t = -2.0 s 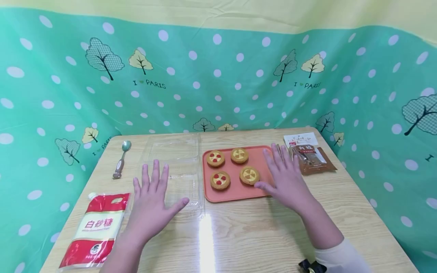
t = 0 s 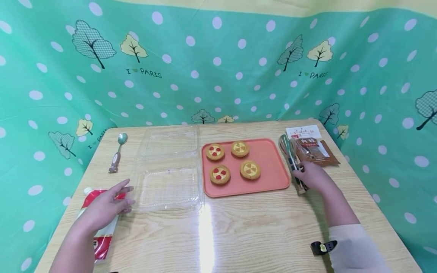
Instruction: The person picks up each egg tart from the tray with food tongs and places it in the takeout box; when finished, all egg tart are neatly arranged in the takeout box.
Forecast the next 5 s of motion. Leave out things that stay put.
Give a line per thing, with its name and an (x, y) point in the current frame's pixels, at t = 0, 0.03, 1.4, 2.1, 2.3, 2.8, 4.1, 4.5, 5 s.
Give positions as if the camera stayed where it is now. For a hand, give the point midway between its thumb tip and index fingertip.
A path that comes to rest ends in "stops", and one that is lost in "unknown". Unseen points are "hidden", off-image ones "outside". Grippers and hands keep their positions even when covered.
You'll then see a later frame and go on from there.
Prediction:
metal food tongs: (292, 162) (292, 161) (290, 174) (282, 176) (280, 176) (278, 175) (247, 160) (222, 161) (195, 165)
egg tart with yellow fruit pieces: (251, 170) (251, 170) (251, 170) (251, 170) (251, 170) (248, 168) (214, 153) (191, 158) (166, 166)
right hand: (295, 172) (295, 171) (302, 182) (296, 184) (295, 184) (293, 181) (265, 167) (240, 166) (214, 167)

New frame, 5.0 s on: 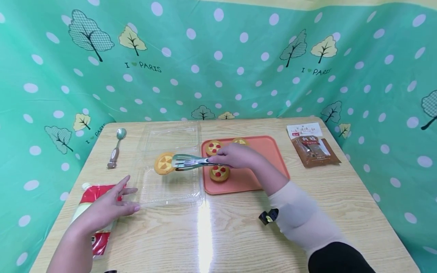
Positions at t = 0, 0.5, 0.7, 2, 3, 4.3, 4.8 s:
metal food tongs: (195, 162) (180, 166) (178, 167) (188, 153) (242, 151) (251, 176) (247, 176)
egg tart with yellow fruit pieces: (165, 163) (152, 171) stops
right hand: (214, 165) (194, 167) (190, 167) (201, 156) (257, 157) (265, 179) (260, 179)

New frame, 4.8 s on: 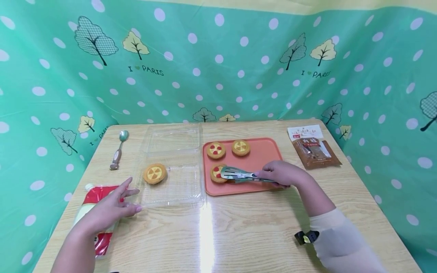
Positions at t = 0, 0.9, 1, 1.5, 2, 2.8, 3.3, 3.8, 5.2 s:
metal food tongs: (248, 177) (249, 173) (249, 171) (242, 163) (226, 164) (207, 166) (207, 160) (201, 173) (246, 139)
egg tart with red fruit pieces: (219, 174) (217, 169) (217, 166) (209, 157) (193, 160) (183, 168) (187, 173) stops
right hand: (260, 180) (262, 177) (262, 175) (258, 168) (242, 168) (223, 168) (221, 167) (209, 175) (261, 145)

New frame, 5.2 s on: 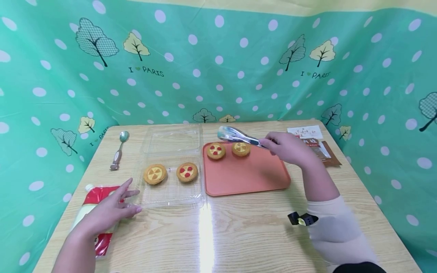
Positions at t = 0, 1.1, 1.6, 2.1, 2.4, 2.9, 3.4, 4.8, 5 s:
metal food tongs: (246, 140) (270, 156) (266, 156) (266, 156) (265, 155) (256, 152) (233, 159) (190, 187) (188, 187)
egg tart with yellow fruit pieces: (241, 149) (241, 149) (239, 148) (239, 148) (237, 146) (224, 143) (196, 154) (161, 192) (158, 192)
right hand: (261, 146) (283, 163) (278, 162) (278, 162) (277, 159) (270, 157) (250, 163) (207, 185) (202, 185)

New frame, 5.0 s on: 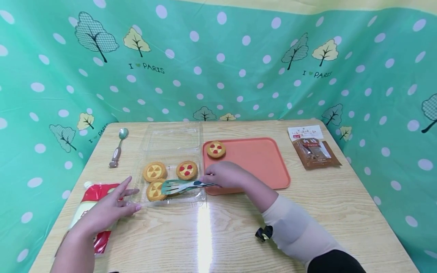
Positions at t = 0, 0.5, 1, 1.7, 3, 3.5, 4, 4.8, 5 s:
metal food tongs: (188, 186) (189, 183) (211, 159) (249, 150) (242, 156) (242, 156) (242, 156) (231, 158) (227, 163)
egg tart with red fruit pieces: (216, 149) (216, 149) (216, 149) (216, 149) (214, 150) (215, 149) (213, 148) (199, 154) (193, 161)
right hand: (202, 184) (205, 181) (226, 162) (263, 154) (253, 160) (253, 160) (254, 158) (247, 161) (242, 165)

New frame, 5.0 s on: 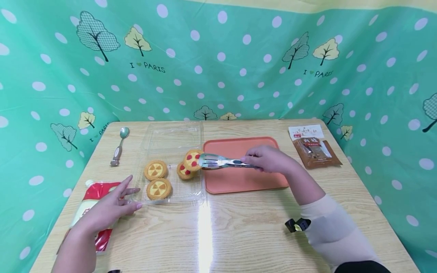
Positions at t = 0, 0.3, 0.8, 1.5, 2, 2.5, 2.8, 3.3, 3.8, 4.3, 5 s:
metal food tongs: (228, 162) (223, 170) (217, 177) (212, 166) (207, 174) (208, 164) (229, 145) (273, 134) (291, 140) (293, 159) (291, 161)
egg tart with red fruit pieces: (194, 160) (188, 171) (185, 182) (185, 187) stops
right hand: (243, 164) (239, 170) (234, 174) (226, 170) (219, 177) (220, 169) (239, 151) (282, 141) (299, 145) (294, 157) (287, 148)

